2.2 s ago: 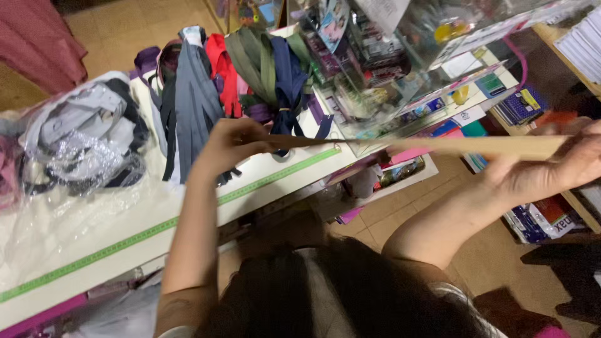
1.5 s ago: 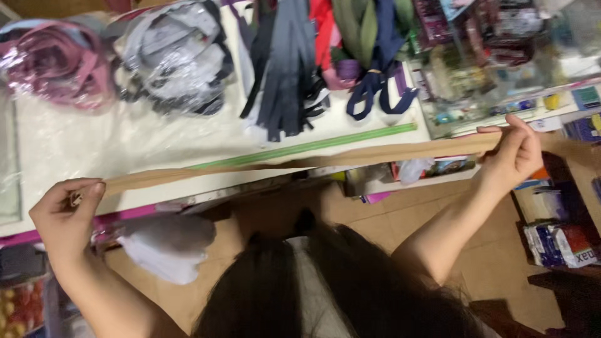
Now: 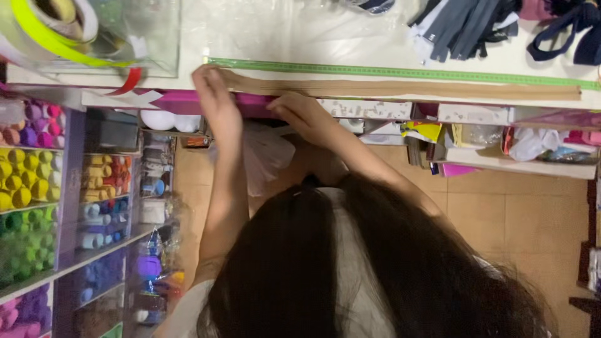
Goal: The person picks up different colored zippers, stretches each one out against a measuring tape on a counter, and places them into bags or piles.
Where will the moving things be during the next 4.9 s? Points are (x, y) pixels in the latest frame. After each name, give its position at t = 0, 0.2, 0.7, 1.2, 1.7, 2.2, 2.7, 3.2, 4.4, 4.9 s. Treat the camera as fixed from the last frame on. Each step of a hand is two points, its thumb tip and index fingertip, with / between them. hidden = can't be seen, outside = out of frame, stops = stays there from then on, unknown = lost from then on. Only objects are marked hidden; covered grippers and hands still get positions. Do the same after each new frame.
tan zipper: (394, 90) (408, 93) (418, 96) (424, 96) (441, 100) (405, 88) (393, 74) (380, 69) (404, 74) (404, 85)
left hand: (204, 74)/(206, 67) (236, 81)/(232, 72) (241, 86)/(244, 81) (238, 75)/(237, 70) (223, 72)/(226, 74) (195, 77)/(196, 80) (200, 79)/(201, 85) (424, 80)/(425, 66) (420, 92)/(403, 80) (416, 95)/(391, 86)
right hand: (279, 104)/(268, 99) (256, 88)/(245, 95) (250, 88)/(251, 89) (247, 80)/(249, 86) (255, 75)/(256, 79) (352, 82)/(357, 82) (428, 70)/(433, 76) (417, 76)/(417, 86) (414, 110)/(420, 106) (414, 111)/(419, 112)

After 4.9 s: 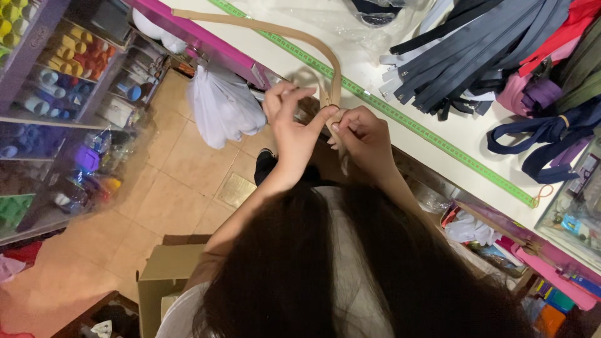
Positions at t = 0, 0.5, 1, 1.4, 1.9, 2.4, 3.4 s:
tan zipper: (332, 94) (323, 109) (297, 106) (434, 145) (361, 162) (358, 151) (347, 151)
left hand: (336, 109)/(315, 87) (325, 105)/(317, 104) (220, 61)/(212, 65) (132, 21)/(130, 38) (367, 158)/(362, 155) (226, 127)/(231, 126) (314, 153)/(318, 142)
right hand: (334, 125)/(339, 129) (327, 132)/(336, 135) (367, 146)/(381, 150) (458, 172)/(454, 167) (376, 157)/(367, 154) (486, 188)/(494, 168) (387, 158)/(389, 149)

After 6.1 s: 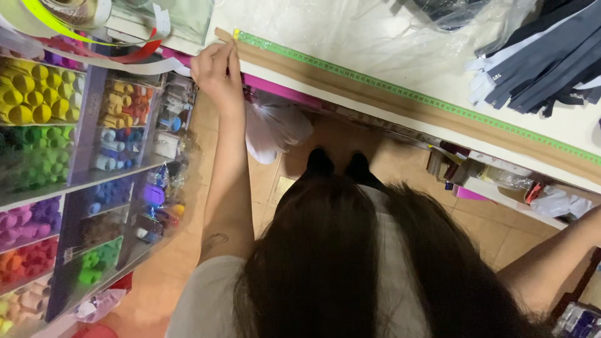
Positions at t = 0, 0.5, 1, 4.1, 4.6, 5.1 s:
tan zipper: (413, 111) (415, 107) (414, 112) (405, 107) (409, 104) (432, 105)
left hand: (231, 46)/(230, 42) (245, 62)/(237, 45) (239, 66)/(235, 55) (231, 59)/(231, 45) (230, 53)/(222, 35) (228, 44)/(232, 43)

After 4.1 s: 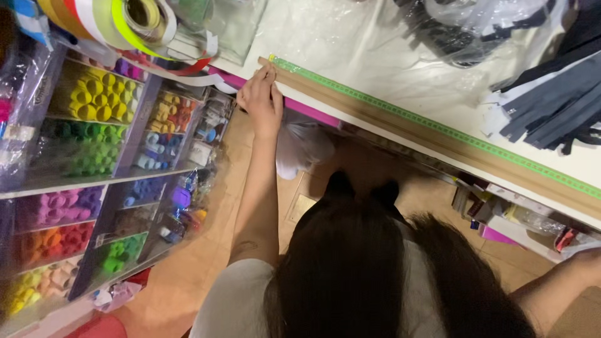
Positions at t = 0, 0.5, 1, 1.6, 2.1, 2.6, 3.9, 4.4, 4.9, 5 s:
tan zipper: (432, 140) (436, 138) (462, 140) (477, 145) (470, 146) (471, 143) (470, 157) (448, 149) (457, 165) (459, 166)
left hand: (274, 84)/(275, 72) (273, 79)/(269, 64) (273, 71)/(276, 71) (290, 69)/(284, 70) (280, 67)/(275, 73) (284, 66)/(277, 70) (289, 73)/(273, 73) (386, 118)/(378, 104) (451, 175)/(463, 142) (454, 172)/(465, 141)

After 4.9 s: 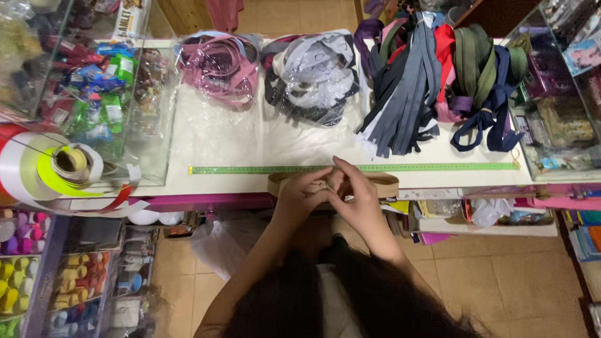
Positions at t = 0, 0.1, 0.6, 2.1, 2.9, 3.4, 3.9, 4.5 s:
tan zipper: (332, 183) (333, 183) (343, 161) (342, 166) (295, 126) (330, 66) (336, 74) (336, 74)
left hand: (337, 193)/(332, 170) (337, 190)/(332, 168) (332, 181)/(329, 177) (298, 170)/(296, 167) (294, 151)/(282, 132) (270, 150)/(281, 141) (274, 157)/(274, 135) (283, 164)/(289, 153)
right hand: (329, 190)/(337, 157) (332, 192)/(335, 162) (359, 192)/(324, 204) (347, 182)/(356, 182) (310, 115)/(309, 108) (333, 74)/(339, 69) (312, 114)/(334, 86) (363, 172)/(369, 156)

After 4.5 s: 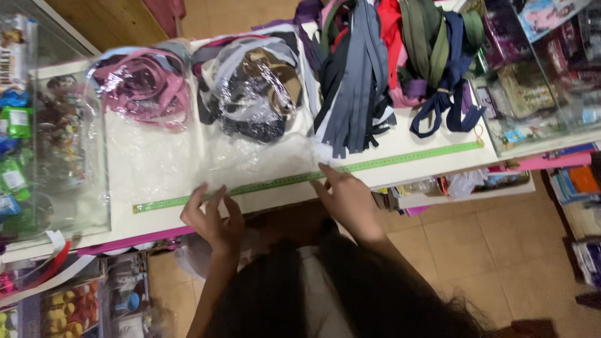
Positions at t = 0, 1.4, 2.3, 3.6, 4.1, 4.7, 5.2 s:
dark purple zipper: (414, 88) (414, 88) (416, 90) (414, 116) (383, 166) (326, 196) (326, 241)
left hand: (224, 193)/(225, 183) (316, 174)/(309, 170) (421, 99)/(419, 75) (402, 136)/(393, 129) (371, 195)/(368, 191) (317, 191)/(317, 171) (301, 222)/(301, 218)
right hand: (312, 185)/(318, 165) (416, 168)/(412, 165) (426, 136)/(427, 120) (423, 140)/(402, 141) (386, 137)/(372, 135) (332, 224)/(340, 221) (325, 263)/(338, 268)

